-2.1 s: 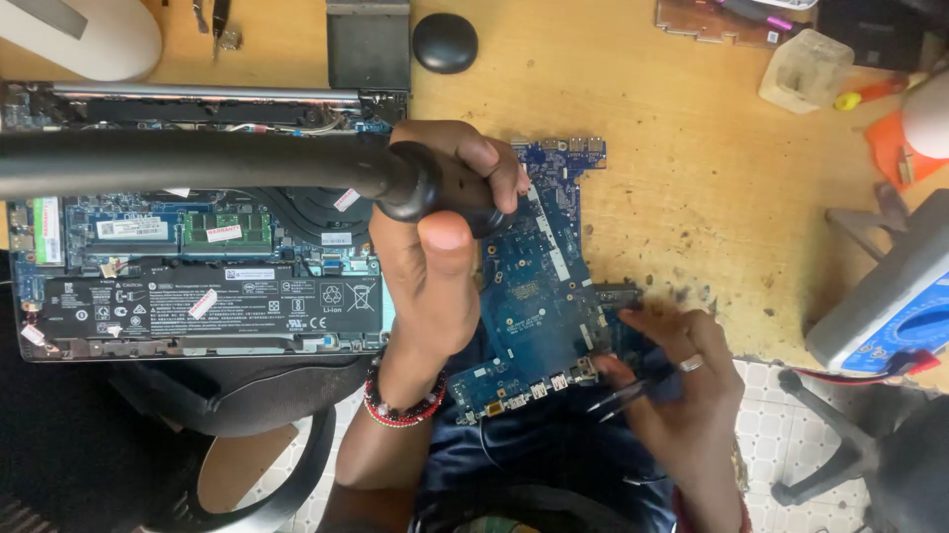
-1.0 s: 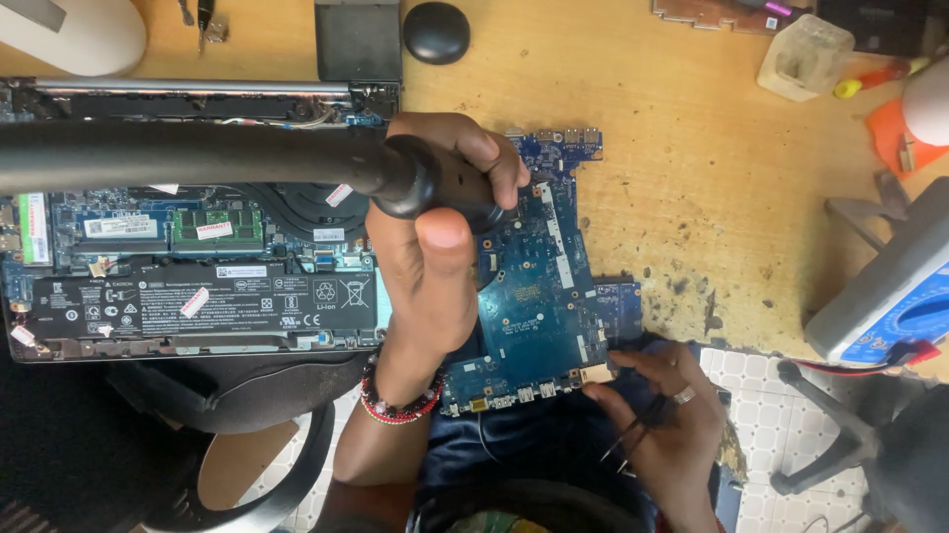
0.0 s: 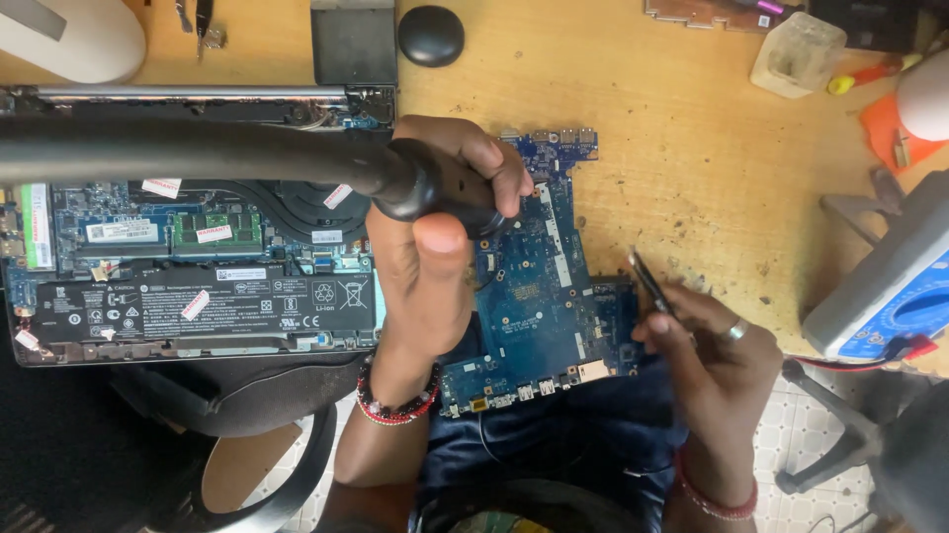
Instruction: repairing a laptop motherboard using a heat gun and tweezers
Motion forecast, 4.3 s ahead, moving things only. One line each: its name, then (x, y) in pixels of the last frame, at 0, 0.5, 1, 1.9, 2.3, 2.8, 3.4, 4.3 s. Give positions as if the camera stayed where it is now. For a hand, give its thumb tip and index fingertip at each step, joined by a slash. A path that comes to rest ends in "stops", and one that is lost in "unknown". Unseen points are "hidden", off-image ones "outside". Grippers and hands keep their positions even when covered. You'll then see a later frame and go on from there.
black tweezers: (655, 293) (665, 227) (616, 257) (602, 260) (598, 253) (591, 257) stops
right hand: (652, 325)/(665, 287) (635, 250)/(649, 240) (590, 269)/(592, 260) (589, 269)/(623, 278) (588, 270)/(618, 271) (591, 267)/(611, 262) stops

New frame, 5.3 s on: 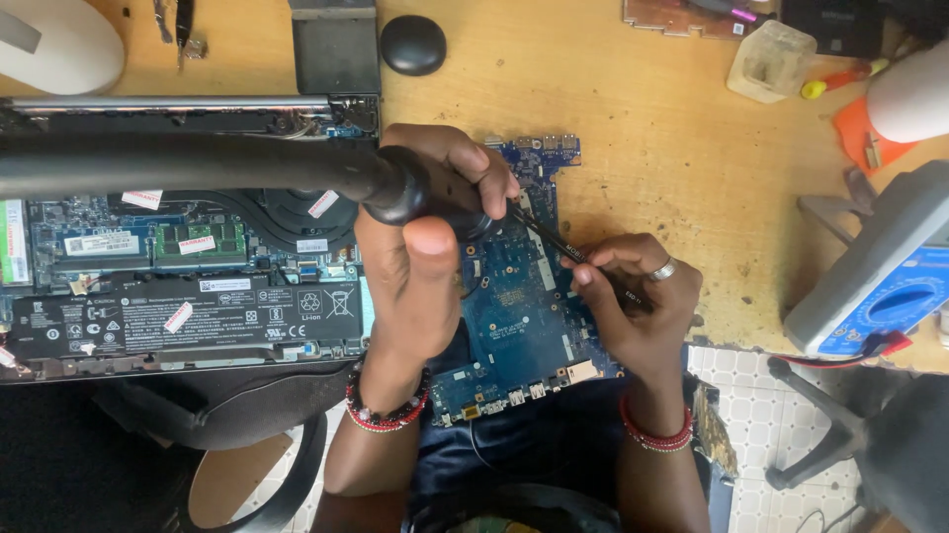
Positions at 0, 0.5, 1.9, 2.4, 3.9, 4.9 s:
right hand: (576, 267)/(592, 264) (578, 268)/(593, 266) (583, 266)/(600, 258) (575, 265)/(584, 246) (574, 268)/(590, 260) (571, 267)/(588, 261)

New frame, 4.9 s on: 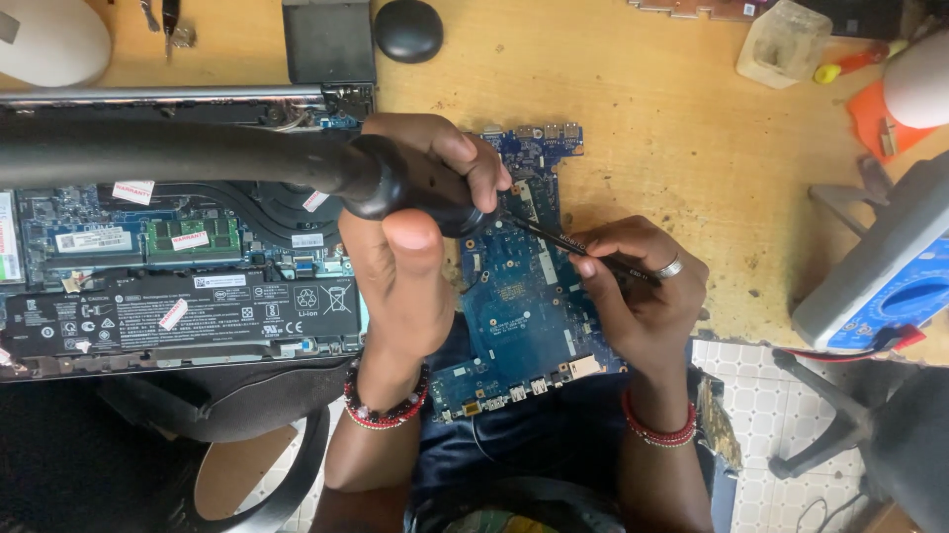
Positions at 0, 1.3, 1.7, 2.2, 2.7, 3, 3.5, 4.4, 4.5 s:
right hand: (575, 260)/(592, 255) (568, 258)/(590, 251) (567, 260)/(575, 254) (566, 268)/(562, 254) stops

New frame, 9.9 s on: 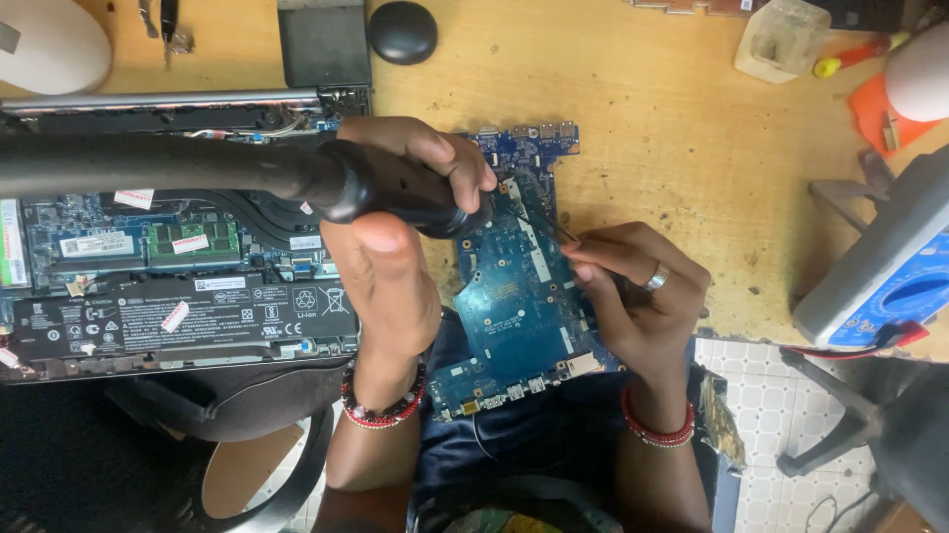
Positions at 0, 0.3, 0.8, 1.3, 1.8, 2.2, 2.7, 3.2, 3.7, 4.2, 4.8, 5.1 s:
black hot air gun: (390, 187) (393, 186) (392, 187) (394, 188) (393, 189) (393, 190) (390, 189) (378, 187) (378, 188) (379, 186) (373, 183) (363, 184)
left hand: (390, 224)/(438, 154) (389, 223)/(443, 155) (394, 224)/(440, 154) (398, 221)/(443, 153) (391, 224)/(443, 155) (397, 228)/(443, 157) (394, 224)/(440, 154) (370, 220)/(428, 152) (371, 218)/(428, 156) (367, 221)/(426, 154) (365, 212)/(414, 146) (358, 214)/(402, 144)

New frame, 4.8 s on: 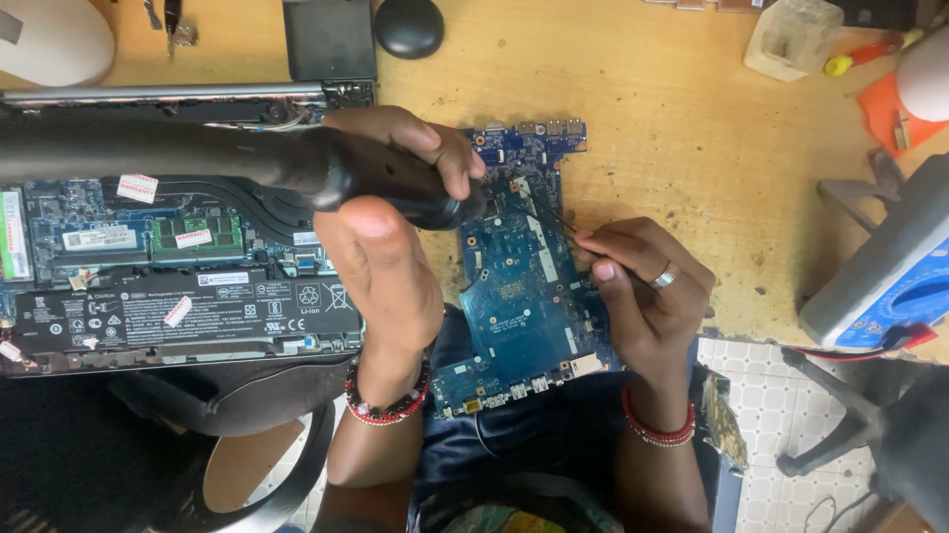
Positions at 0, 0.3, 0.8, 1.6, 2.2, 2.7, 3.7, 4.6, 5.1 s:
left hand: (373, 203)/(423, 139) (367, 205)/(411, 137) (363, 205)/(413, 137) (369, 203)/(427, 137) (382, 199)/(429, 137) (373, 194)/(418, 132) (399, 208)/(444, 132) (386, 201)/(429, 132) (386, 204)/(429, 136)

